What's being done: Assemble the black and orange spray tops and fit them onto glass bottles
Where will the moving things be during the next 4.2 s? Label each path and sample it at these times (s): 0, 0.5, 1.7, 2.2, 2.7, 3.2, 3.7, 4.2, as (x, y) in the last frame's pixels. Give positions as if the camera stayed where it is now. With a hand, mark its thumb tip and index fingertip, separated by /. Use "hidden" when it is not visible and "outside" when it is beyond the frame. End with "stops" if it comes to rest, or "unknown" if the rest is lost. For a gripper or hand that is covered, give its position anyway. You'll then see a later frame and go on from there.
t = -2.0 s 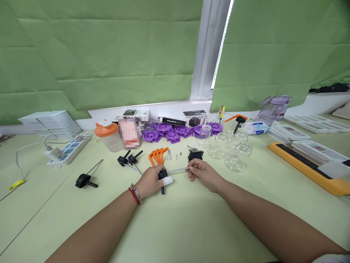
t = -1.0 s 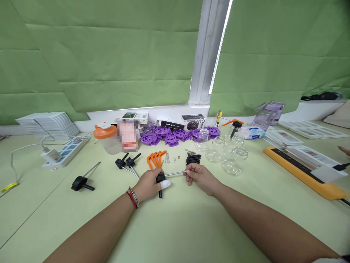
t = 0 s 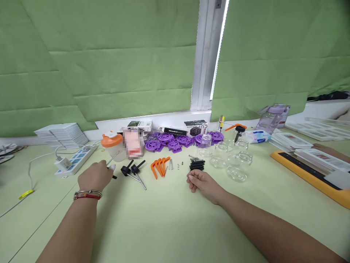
black spray top with metal tube: (108, 172) (110, 184) (104, 184) stops
black spray top with metal tube: (135, 169) (135, 169) (147, 173) (158, 191) (161, 190) (162, 187) (163, 182) (164, 180)
left hand: (113, 165)/(108, 169) (111, 181)/(110, 181) (146, 172)/(154, 169) (166, 180)/(166, 190) (170, 197)/(167, 190) (171, 194)/(169, 186) (170, 185)/(171, 181) (170, 184)/(172, 181)
right hand: (189, 175)/(189, 181) (189, 177)/(189, 181) (188, 173)/(185, 171) (185, 164)/(185, 168) (185, 165)/(185, 168) (187, 165)/(187, 167) (191, 171)/(193, 174) (190, 172)/(192, 175)

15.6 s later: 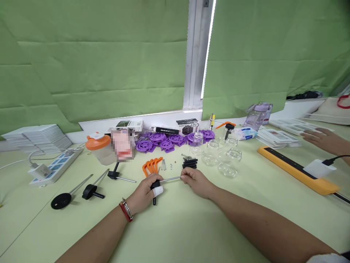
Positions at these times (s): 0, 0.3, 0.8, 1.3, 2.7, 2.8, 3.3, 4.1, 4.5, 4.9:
black spray top with metal tube: (155, 184) (155, 184) (156, 184) (154, 191) hidden hidden (77, 197) stops
black spray top with metal tube: (113, 175) (113, 175) (113, 175) (113, 175) (113, 175) (113, 175) (112, 175) (145, 208) (155, 199) (157, 189)
right hand: (182, 177)/(183, 180) (181, 176)/(183, 179) (182, 177)/(182, 180) (182, 178)/(182, 178) (182, 177)/(180, 179) (182, 177)/(180, 179) (178, 162)/(177, 163) (177, 180)/(177, 181) (180, 176)/(181, 178) (181, 175)/(183, 175)

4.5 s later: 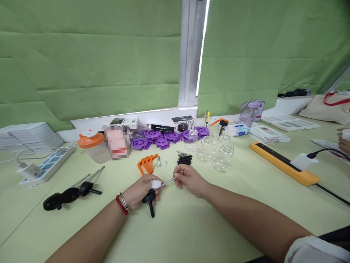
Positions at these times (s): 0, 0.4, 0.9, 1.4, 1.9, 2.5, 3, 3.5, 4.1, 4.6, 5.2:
black spray top with metal tube: (149, 195) (152, 185) stops
left hand: (163, 182)/(163, 185) (162, 191)/(163, 179) stops

